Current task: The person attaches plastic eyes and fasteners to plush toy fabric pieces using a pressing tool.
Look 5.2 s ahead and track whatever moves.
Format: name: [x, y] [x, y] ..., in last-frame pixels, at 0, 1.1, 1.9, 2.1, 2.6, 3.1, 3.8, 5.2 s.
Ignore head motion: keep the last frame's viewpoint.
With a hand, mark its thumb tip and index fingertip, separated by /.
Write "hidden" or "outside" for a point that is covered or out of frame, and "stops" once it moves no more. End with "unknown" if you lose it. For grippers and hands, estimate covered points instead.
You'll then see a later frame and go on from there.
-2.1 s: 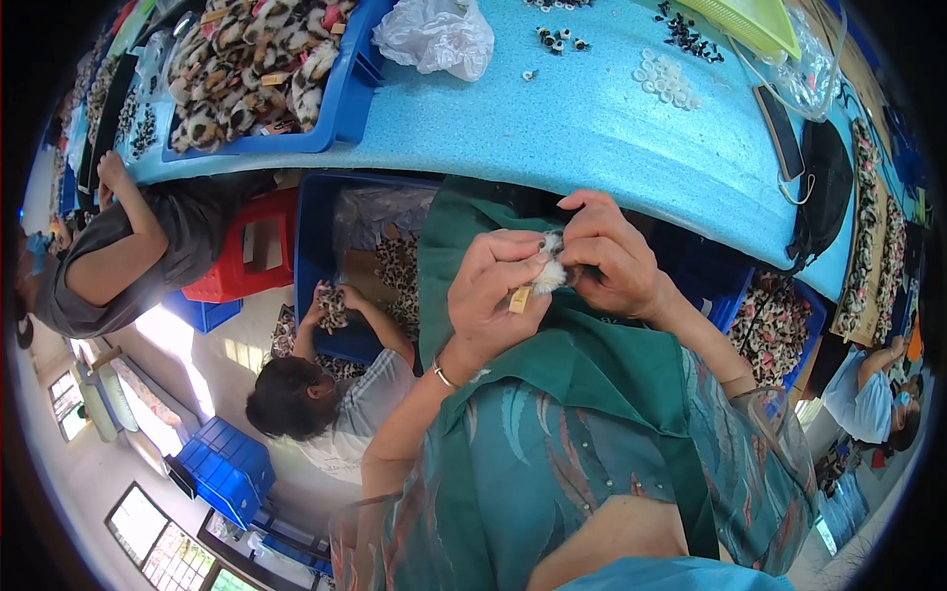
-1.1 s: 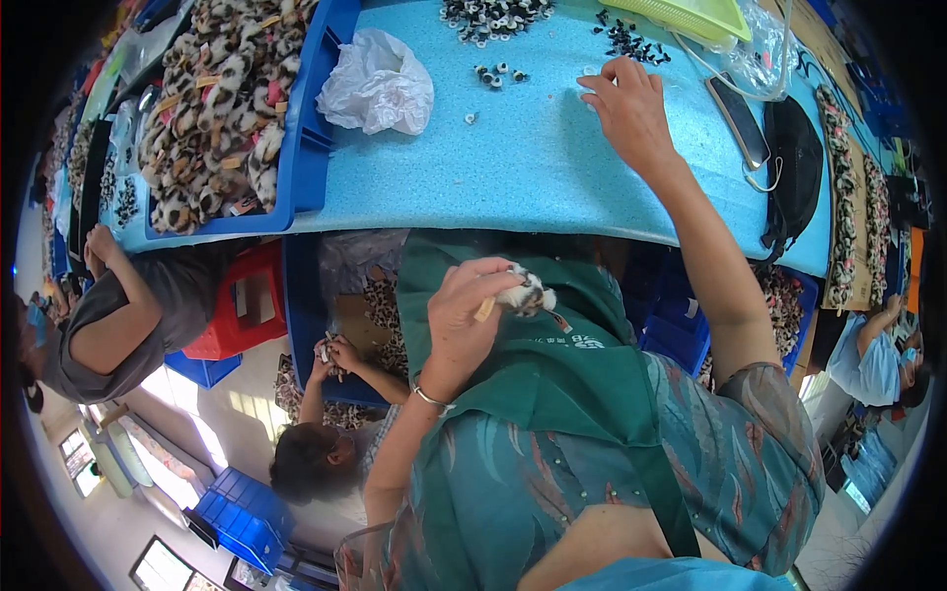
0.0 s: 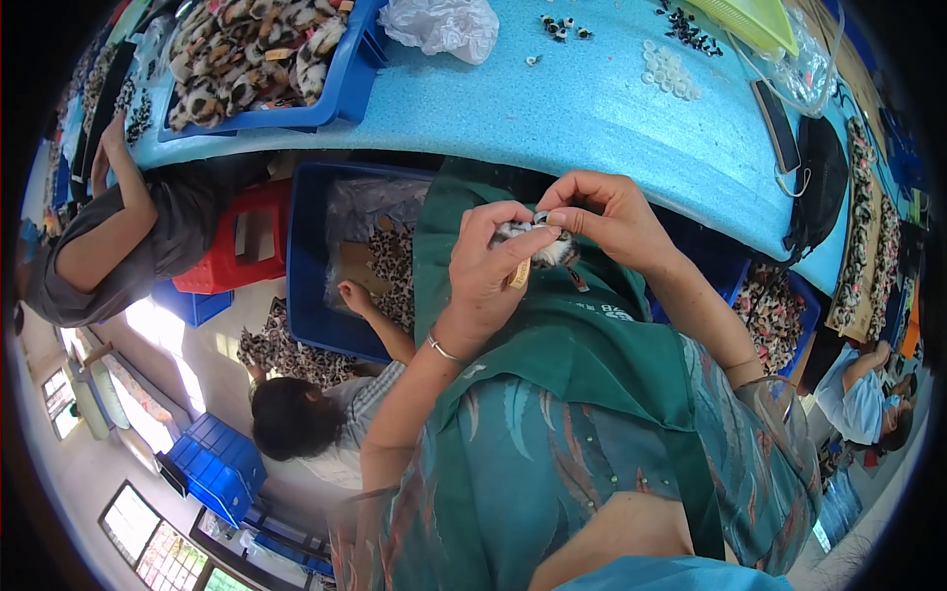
leopard-print plush toy skin: [542, 245] [546, 229] [534, 226] [529, 226] [533, 242] [502, 226] [462, 240] hidden
left hand: [528, 248]/[555, 229] [527, 233]/[529, 208] [521, 227]/[518, 219] [517, 226]/[509, 218] [534, 258]/[525, 249] [473, 206]/[493, 196] [452, 235]/[451, 242] [397, 158]/[392, 118]
right hand: [552, 215]/[543, 209] [542, 219]/[536, 201] [551, 223]/[551, 212] [541, 220]/[529, 205] [540, 202]/[549, 201] [532, 206]/[532, 186] [497, 206]/[506, 199] [497, 91]/[489, 108]

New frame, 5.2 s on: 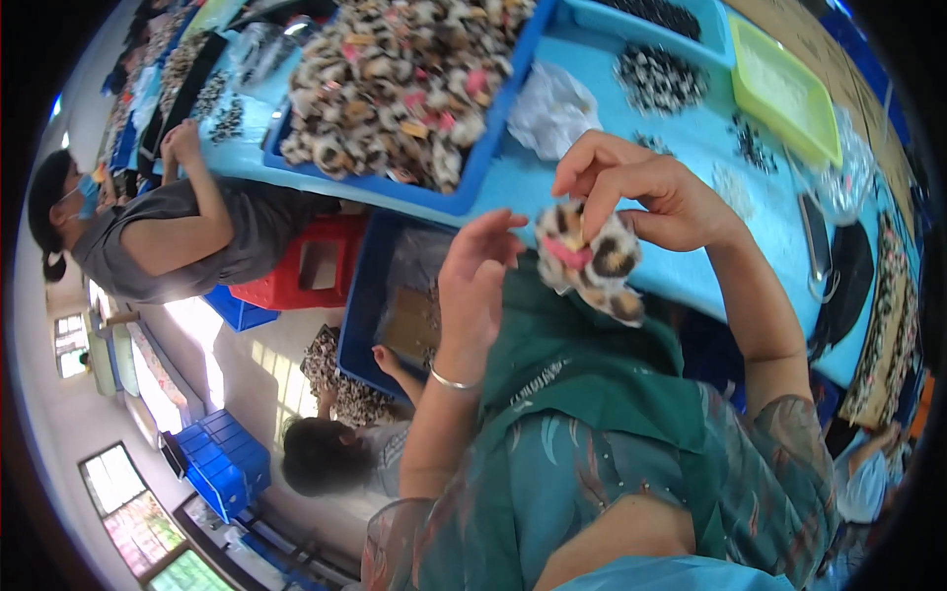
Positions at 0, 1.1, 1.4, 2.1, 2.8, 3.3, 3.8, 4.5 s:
leopard-print plush toy skin: [589, 259] [579, 286] [567, 277] [548, 264] [590, 310] [596, 312] [605, 304] [602, 323]
black plastic toy eye: hidden hidden hidden hidden [676, 158] [665, 152] [640, 289] hidden
left hand: [506, 253]/[502, 211] [582, 304]/[574, 272] [573, 286]/[562, 266] [547, 267]/[536, 255] [595, 330]/[587, 294] [583, 291]/[590, 277] [585, 284]/[590, 267] [600, 316]/[597, 303]
right hand: [607, 223]/[598, 237] [599, 296]/[604, 297] [584, 296]/[590, 292] [569, 292]/[573, 290] [612, 295]/[616, 288] [663, 154]/[669, 143] [637, 296]/[639, 281] [623, 324]/[626, 309]

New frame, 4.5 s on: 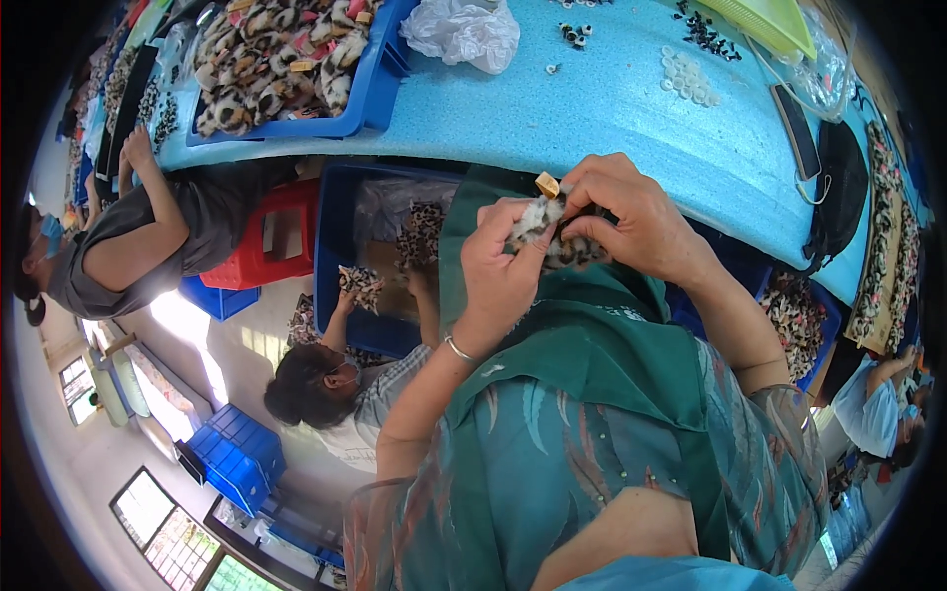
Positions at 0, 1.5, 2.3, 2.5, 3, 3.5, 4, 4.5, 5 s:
leopard-print plush toy skin: [553, 233] [567, 236] [580, 232] [590, 248] [577, 250] [581, 236] [574, 238] [571, 239] [579, 257]
white plastic washer: hidden hidden [639, 191] [592, 194] [566, 218] hidden hidden hidden hidden
left hand: [551, 226]/[544, 211] [562, 228]/[559, 206] [552, 232]/[568, 217] [560, 246]/[582, 234] [552, 244]/[574, 230] [555, 241]/[561, 220] [547, 244]/[553, 226] [549, 224]/[553, 212] [572, 268]/[583, 240]
right hand: [579, 232]/[577, 213] [582, 214]/[582, 207] [639, 209]/[639, 181] [606, 202]/[601, 190] [582, 216]/[571, 213] [577, 236]/[575, 217] [571, 242]/[574, 217] [570, 221]/[575, 217] [575, 210]/[573, 212]

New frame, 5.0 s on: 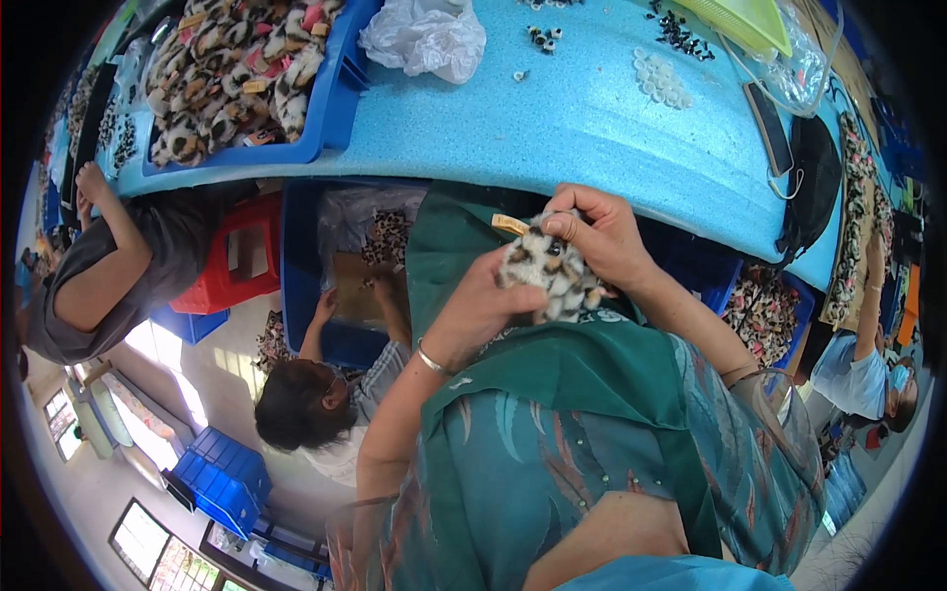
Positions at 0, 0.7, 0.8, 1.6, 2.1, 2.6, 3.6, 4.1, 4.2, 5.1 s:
leopard-print plush toy skin: [550, 270] [522, 241] [519, 239] [525, 247] [537, 248] [566, 286] [565, 287] [549, 281] [550, 280] [538, 268]
black plastic toy eye: [555, 248] [529, 224] [524, 220] hidden hidden hidden hidden hidden hidden hidden
black plastic toy eye: [558, 33] [554, 34] [559, 36] [524, 249] hidden hidden hidden hidden hidden [548, 260]
left hand: [544, 284]/[554, 252] [500, 229]/[506, 207] [498, 227]/[504, 205] [506, 226]/[514, 207] [517, 265]/[519, 241] [548, 288]/[554, 275] [548, 288]/[558, 285] [537, 267]/[534, 237] [533, 260]/[536, 235] [533, 265]/[542, 234]
right hand: [545, 222]/[542, 224] [563, 40]/[560, 29] [567, 42]/[566, 32] [543, 248]/[546, 235] [549, 258]/[546, 239] [579, 277]/[576, 272] [578, 273]/[573, 266] [575, 266]/[554, 261] [574, 264]/[548, 260] [562, 253]/[555, 238]

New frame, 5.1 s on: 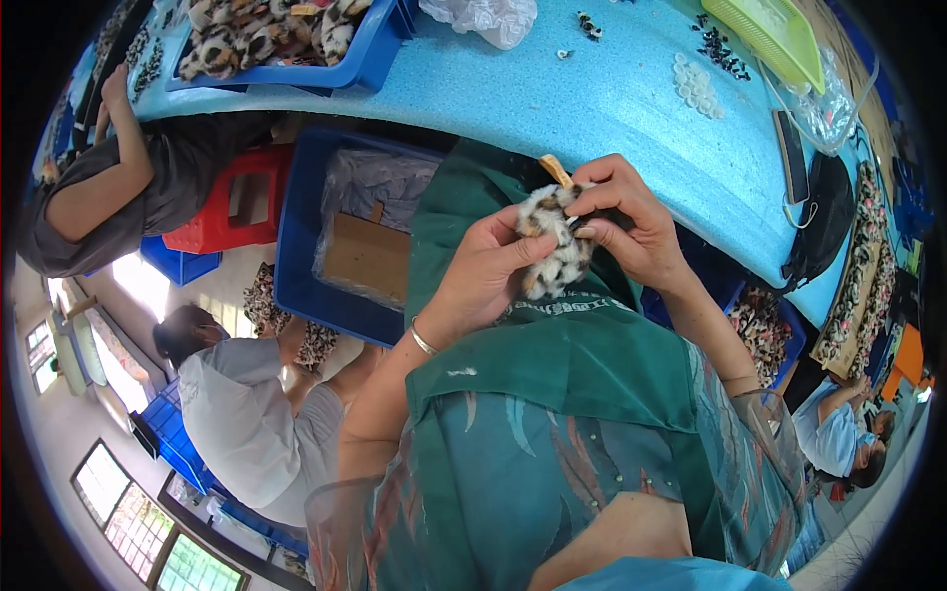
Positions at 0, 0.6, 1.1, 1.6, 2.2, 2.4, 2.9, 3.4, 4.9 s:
leopard-print plush toy skin: [555, 241] [557, 239] [571, 255] [570, 245] [569, 239] [562, 239] [552, 244] [547, 245] [547, 221]
white plastic washer: hidden hidden hidden hidden [604, 142] [551, 205] [547, 215] [542, 219] hidden
left hand: [551, 236]/[563, 209] [543, 245]/[540, 216] [557, 254]/[565, 235] [536, 243]/[553, 236] [533, 245]/[553, 243] [534, 244]/[550, 239] [524, 236]/[540, 232] [524, 240]/[530, 231] [526, 219]/[521, 210]
right hand: [581, 231]/[577, 213] [574, 242]/[580, 222] [585, 247]/[591, 237] [653, 162]/[651, 152] [612, 154]/[611, 143] [565, 203]/[557, 194] [561, 216]/[549, 206] [578, 228]/[550, 212] [553, 228]/[540, 192]

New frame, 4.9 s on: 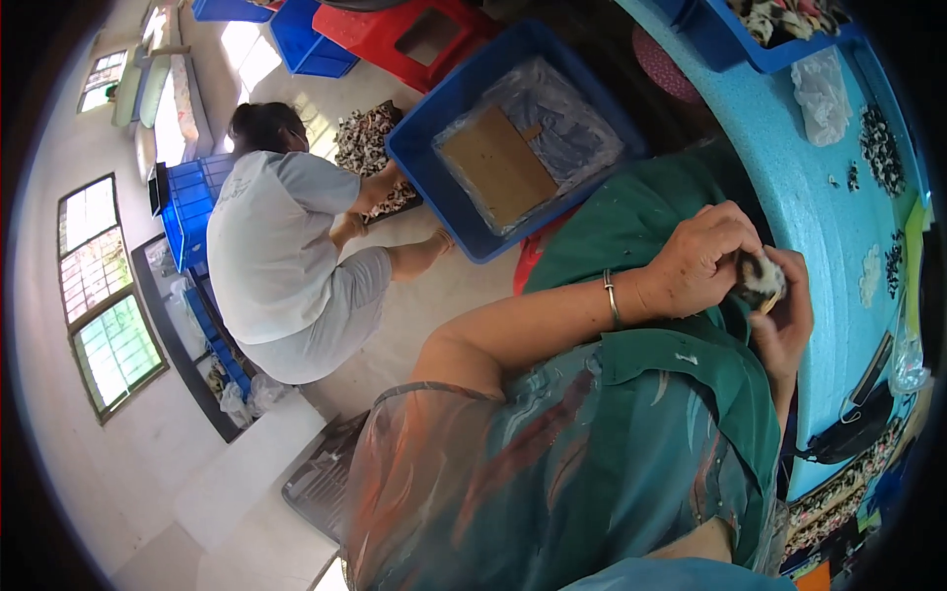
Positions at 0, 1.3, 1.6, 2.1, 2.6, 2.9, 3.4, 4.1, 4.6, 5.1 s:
leopard-print plush toy skin: [758, 279] [742, 291] [735, 286] [733, 300] [752, 261] [751, 257] [736, 291] [763, 266] [749, 266] [764, 248]
black plastic toy eye: hidden hidden hidden hidden [753, 250] [754, 254] [739, 280] hidden hidden hidden
black plastic toy eye: hidden hidden hidden [730, 297] [738, 272] [738, 275] [724, 302] hidden hidden hidden
left hand: [739, 262]/[755, 258] [730, 269]/[735, 266] [737, 262]/[730, 247] [739, 273]/[745, 252] [730, 238]/[743, 237] [731, 243]/[743, 236] [720, 265]/[726, 260] [761, 311]/[764, 252] [754, 243]/[758, 227] [757, 227]/[761, 214]
right hand: [757, 288]/[767, 255] [754, 284]/[759, 272] [772, 260]/[758, 253] [748, 267]/[757, 253] [733, 295]/[762, 295] [737, 289]/[764, 290] [766, 311]/[776, 281] [784, 257]/[782, 268] [838, 201]/[843, 199] [836, 198]/[840, 191]

